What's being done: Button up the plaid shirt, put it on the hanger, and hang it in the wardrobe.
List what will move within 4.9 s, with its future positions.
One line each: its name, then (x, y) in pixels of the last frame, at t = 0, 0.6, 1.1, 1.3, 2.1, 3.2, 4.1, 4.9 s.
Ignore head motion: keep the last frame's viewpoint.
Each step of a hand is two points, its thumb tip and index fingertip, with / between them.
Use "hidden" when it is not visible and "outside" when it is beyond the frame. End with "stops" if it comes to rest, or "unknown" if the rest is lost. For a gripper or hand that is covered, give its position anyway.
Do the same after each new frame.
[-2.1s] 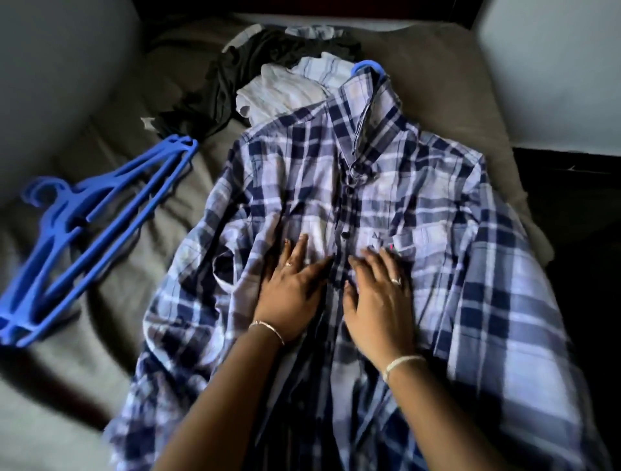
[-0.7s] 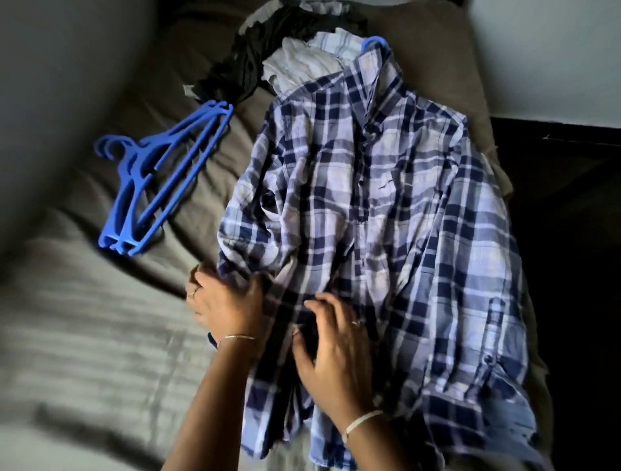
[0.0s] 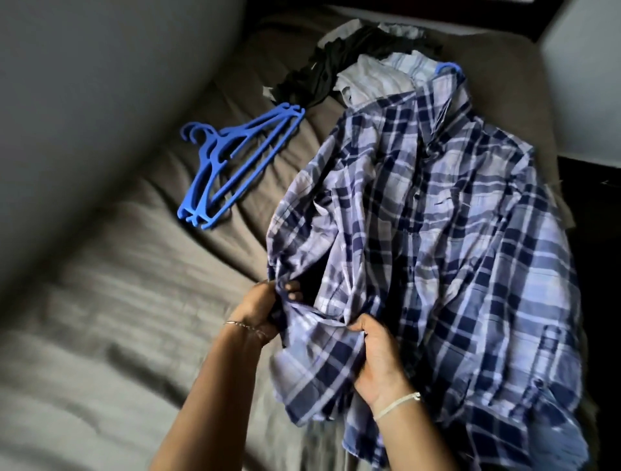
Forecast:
blue and white plaid shirt: (408, 248) (393, 247) (396, 253) (399, 254) (402, 253) (405, 248) (417, 253) (412, 255)
left hand: (293, 287)/(290, 286) (246, 247)/(225, 241) (243, 291)/(247, 301) (257, 285)/(241, 296) (253, 319)/(234, 298) (395, 270)/(387, 266) (406, 286)/(409, 286) (395, 287)/(402, 286)
right hand: (341, 325)/(332, 320) (291, 317)/(265, 306) (334, 312)/(330, 307) (370, 321)/(354, 323) (357, 358)/(368, 352) (404, 286)/(409, 273) (423, 282)/(425, 278) (414, 284)/(409, 282)

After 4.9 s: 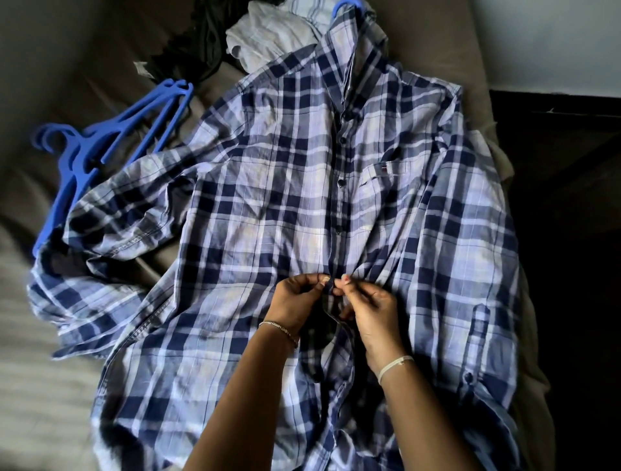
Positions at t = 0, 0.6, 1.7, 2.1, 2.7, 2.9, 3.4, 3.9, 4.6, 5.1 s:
blue and white plaid shirt: (337, 245) (336, 247) (331, 249) (333, 250) (332, 255) (332, 261) (330, 278) (334, 286) (333, 300) (329, 304)
left hand: (325, 285)/(332, 283) (329, 282)/(332, 287) (320, 286)/(322, 288) (325, 289)/(329, 292) (320, 342)/(310, 325) (328, 345)/(308, 329) (359, 395)/(333, 372) (324, 397)/(307, 396) (319, 396)/(312, 408) (305, 398)/(300, 409)
right hand: (343, 279)/(336, 279) (330, 290)/(334, 284) (326, 294)/(331, 290) (334, 289)/(336, 289) (324, 354)/(343, 323) (332, 390)/(350, 346) (417, 454)/(477, 420) (386, 460)/(420, 405) outside outside

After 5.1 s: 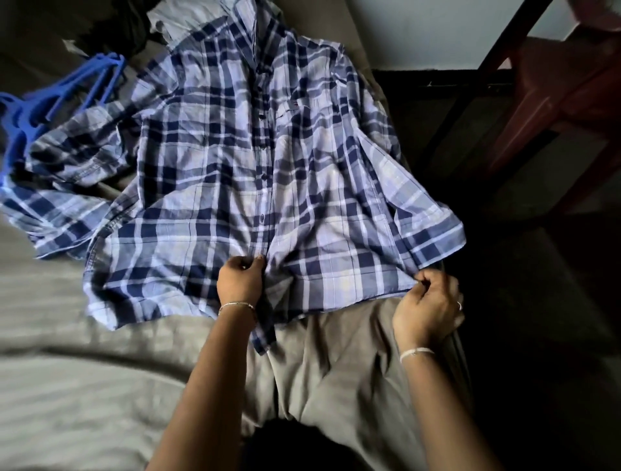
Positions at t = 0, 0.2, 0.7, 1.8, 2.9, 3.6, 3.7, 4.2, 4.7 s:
left hand: (263, 254)/(260, 266) (269, 252)/(268, 270) (280, 259)/(272, 270) (265, 219)/(267, 222) (281, 223)/(282, 224) (276, 224)/(276, 226) stops
right hand: (414, 285)/(415, 273) (378, 300)/(380, 259) (436, 292)/(441, 286) (289, 211)/(291, 212) (284, 222)/(285, 213) (284, 217)/(280, 223) (279, 221)/(278, 220) stops

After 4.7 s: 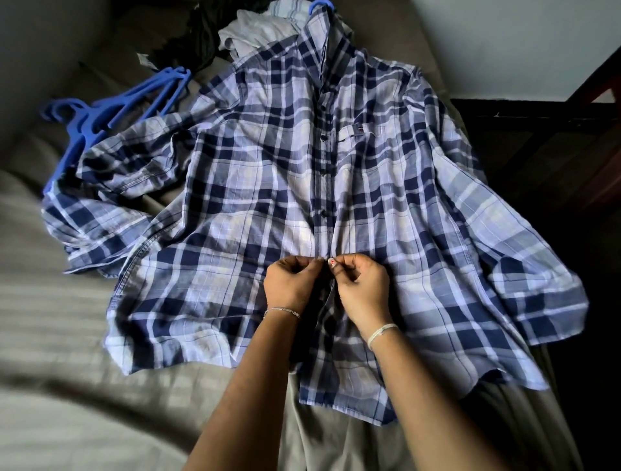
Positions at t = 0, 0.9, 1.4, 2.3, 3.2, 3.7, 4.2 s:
left hand: (324, 258)/(323, 267) (315, 264)/(315, 255) (317, 262)/(320, 268) stops

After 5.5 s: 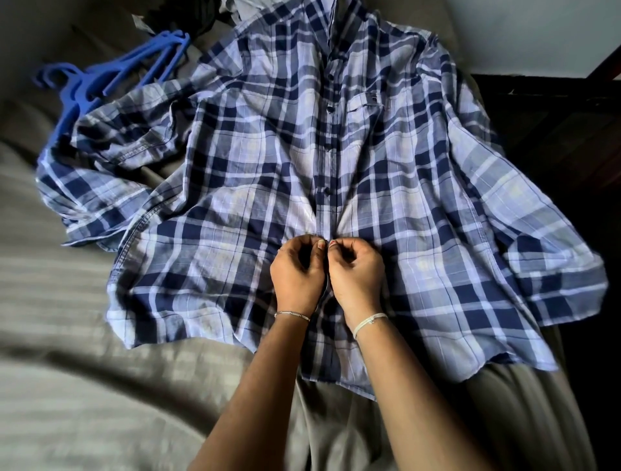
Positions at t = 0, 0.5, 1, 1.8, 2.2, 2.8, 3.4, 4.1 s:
left hand: (320, 242)/(318, 241) (313, 246)/(317, 239) (327, 297)/(320, 285) (331, 308)/(330, 305) (321, 311)/(328, 307) (319, 312)/(322, 307) (319, 311)/(322, 307) (320, 304)/(321, 312)
right hand: (331, 243)/(330, 243) (334, 248)/(335, 241) (341, 300)/(343, 294) (342, 318)/(335, 299) (339, 314)/(333, 302) (326, 310)/(331, 305) (324, 309)/(330, 307) (321, 311)/(328, 308)

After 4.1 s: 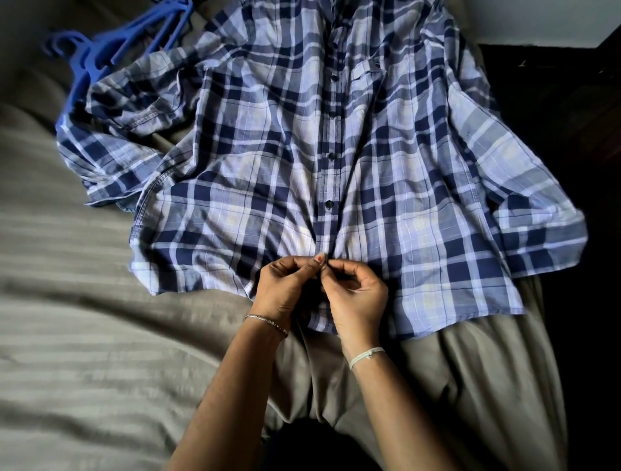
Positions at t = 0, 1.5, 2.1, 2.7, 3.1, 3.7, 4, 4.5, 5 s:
left hand: (322, 259)/(322, 268) (324, 266)/(326, 261) (323, 262)/(326, 262) (320, 260)/(325, 260) (318, 263)/(324, 263) (321, 260)/(325, 263) (321, 262)/(323, 262) (322, 251)/(316, 250) (317, 257)/(311, 250)
right hand: (322, 267)/(329, 263) (331, 266)/(332, 262) (336, 268)/(333, 259) (332, 266)/(327, 253) (333, 257)/(322, 263) (321, 268)/(324, 263) (329, 262)/(329, 259) (331, 252)/(330, 255) (329, 253)/(323, 258)

